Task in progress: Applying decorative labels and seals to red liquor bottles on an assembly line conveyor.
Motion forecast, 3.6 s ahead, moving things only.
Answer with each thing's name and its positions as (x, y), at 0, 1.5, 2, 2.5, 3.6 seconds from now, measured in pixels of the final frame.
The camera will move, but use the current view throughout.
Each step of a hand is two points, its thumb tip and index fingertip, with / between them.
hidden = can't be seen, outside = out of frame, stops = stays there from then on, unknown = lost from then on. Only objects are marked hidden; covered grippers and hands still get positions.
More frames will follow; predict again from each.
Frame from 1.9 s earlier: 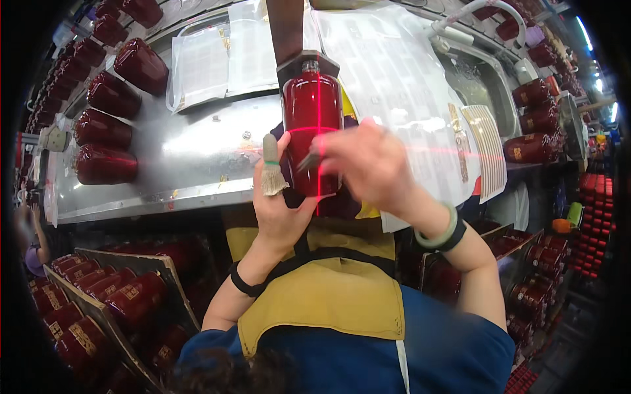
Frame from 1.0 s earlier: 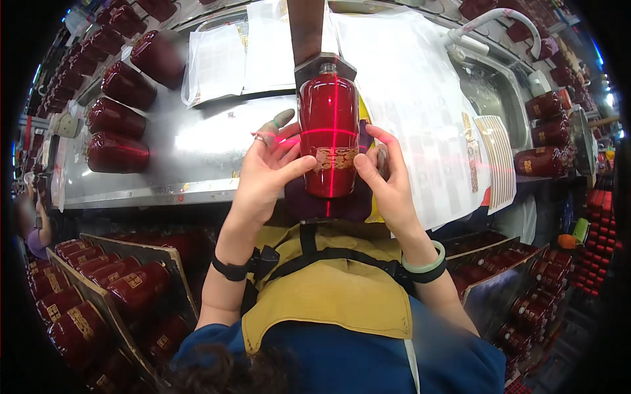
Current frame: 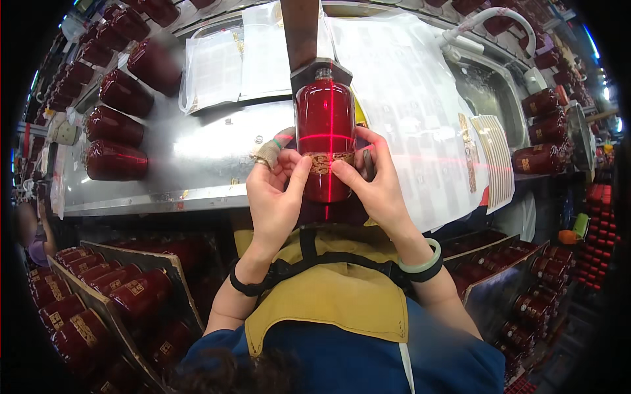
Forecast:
dark green scraper card: (368, 163) (325, 197) (540, 316) (362, 129) (399, 114)
left hand: (306, 159)/(292, 135) (326, 189)/(301, 141) (326, 193)/(310, 147) (328, 191)/(291, 139) (321, 194)/(326, 162)
right hand: (332, 166)/(355, 133) (355, 201)/(336, 191) (591, 310)/(570, 335) (393, 149)/(383, 133) (397, 121)/(409, 105)

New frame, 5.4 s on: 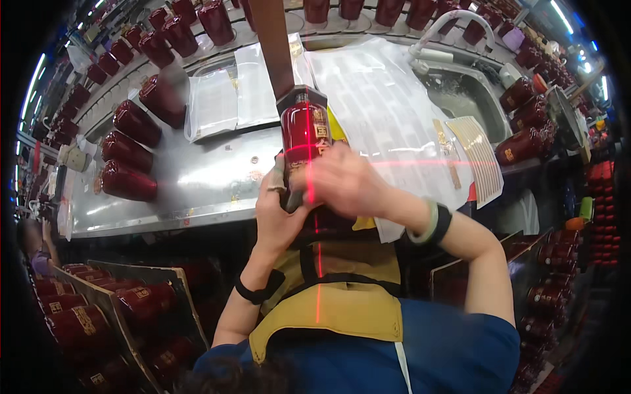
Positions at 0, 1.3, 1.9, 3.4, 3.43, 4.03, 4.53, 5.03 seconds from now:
dark green scraper card: (295, 197) (359, 131) (321, 126) (350, 124) (340, 129) (348, 189) (341, 200) (332, 187)
left hand: (315, 200)/(282, 156) (321, 205)/(315, 174) (318, 204)/(276, 153) (321, 200)/(316, 159) (320, 200)/(310, 159) (307, 201)/(288, 160) (298, 191)/(280, 155) (312, 169)/(281, 132)
right hand: (313, 174)/(304, 170) (357, 136)/(362, 125) (323, 151)/(320, 145) (353, 132)/(353, 121) (348, 134)/(346, 124) (350, 178)/(348, 167) (344, 187)/(343, 179) (330, 173)/(336, 165)

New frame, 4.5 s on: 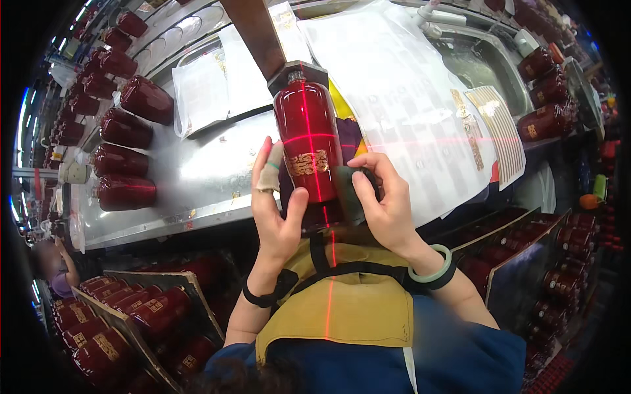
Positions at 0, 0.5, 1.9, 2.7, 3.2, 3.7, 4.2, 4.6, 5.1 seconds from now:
dark green scraper card: (353, 191) (342, 178) (368, 145) (365, 122) (321, 147) (383, 111) (385, 116) (332, 195) (320, 124)
left hand: (302, 186)/(278, 146) (317, 160)/(277, 118) (325, 190)/(276, 147) (341, 194)/(321, 155) (316, 189)/(283, 151) (320, 183)/(336, 153) (324, 184)/(341, 147) (318, 186)/(276, 147) (325, 190)/(275, 142)
right hand: (356, 177)/(354, 167) (338, 163)/(344, 151) (375, 134)/(373, 122) (368, 122)/(372, 103) (337, 146)/(330, 139) (382, 111)/(390, 95) (383, 115)/(392, 100) (348, 198)/(339, 202) (337, 126)/(333, 115)

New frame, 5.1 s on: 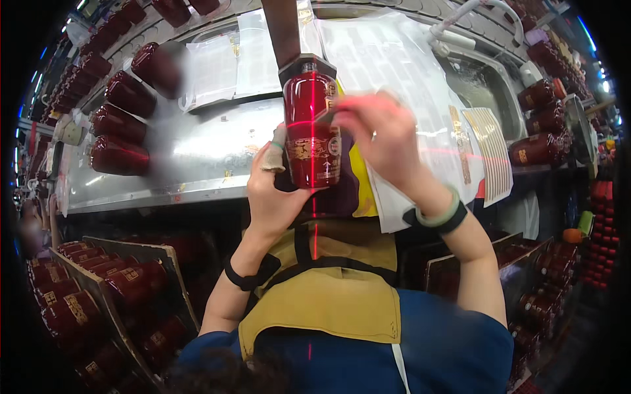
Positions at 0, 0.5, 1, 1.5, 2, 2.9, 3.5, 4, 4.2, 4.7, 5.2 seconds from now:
dark green scraper card: (326, 116) (333, 108) (399, 140) (384, 148) (392, 120) (463, 125) (472, 200) (526, 212) (501, 173) (362, 181) (361, 175)
small white cover sheet: (211, 72) (211, 72) (211, 72) (214, 74) (215, 64) (474, 68) hidden hidden hidden hidden hidden
left hand: (318, 182)/(279, 127) (318, 191)/(287, 133) (227, 108)/(222, 85) (221, 103)/(216, 96) (201, 71)/(205, 66) (213, 54)/(209, 34) (216, 85)/(213, 67) (214, 103)/(205, 76) (240, 105)/(225, 89) (229, 91)/(224, 66) (285, 142)/(280, 90)
right hand: (342, 121)/(341, 109) (342, 117)/(337, 108) (405, 138)/(407, 127) (390, 144)/(392, 134) (402, 114)/(396, 102) (474, 89)/(465, 91) (485, 196)/(482, 191) (533, 200)/(536, 198) (515, 154)/(518, 148) (321, 188)/(329, 153) (320, 189)/(325, 154)

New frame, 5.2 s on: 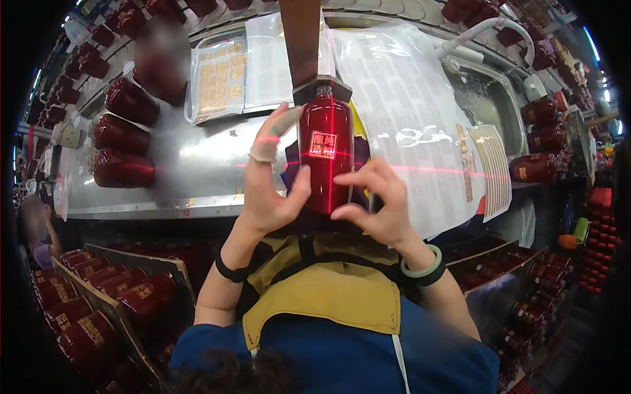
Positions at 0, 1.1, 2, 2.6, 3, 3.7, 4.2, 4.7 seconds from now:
dark green scraper card: (373, 200) (374, 145) (374, 144) (349, 185) (349, 186) (350, 186) (368, 154) (369, 153)
left hand: (298, 166)/(295, 115) (317, 138)/(305, 112) (318, 137)/(303, 110) (319, 141)/(300, 112) (321, 141)/(301, 111) (316, 139)/(299, 111) (315, 129)/(300, 103) (318, 131)/(300, 103)
right hand: (333, 211)/(339, 179) (334, 142)/(350, 111) (335, 143)/(349, 110) (348, 168)/(347, 157) (348, 171)/(348, 160) (348, 171)/(348, 156) (339, 151)/(352, 149) (338, 152)/(352, 148)

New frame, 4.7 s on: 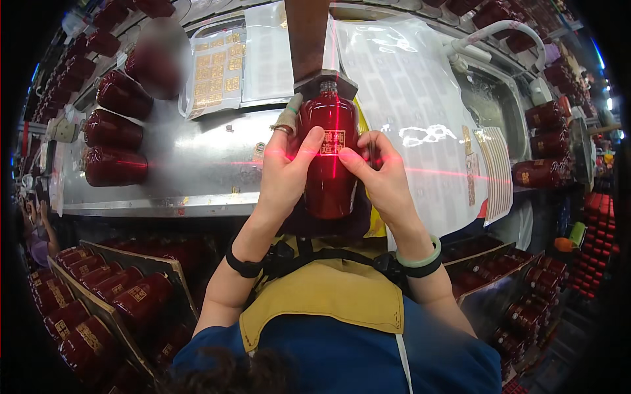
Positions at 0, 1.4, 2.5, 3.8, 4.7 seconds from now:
red liquor bottle: (329, 153) (326, 156) (325, 148) (519, 152) (535, 95)
dark green scraper card: (373, 155) (362, 118) hidden hidden hidden
square gold character decal: (331, 143) (329, 142) (326, 140) (513, 141) hidden
left hand: (320, 130)/(301, 99) (292, 127)/(292, 100) (254, 124)/(294, 118) (238, 142)/(225, 110) (176, 153)/(163, 138)
right hand: (340, 153)/(355, 148) (367, 130)/(362, 121) (342, 188)/(324, 186) (543, 143)/(543, 140) (549, 85)/(552, 88)

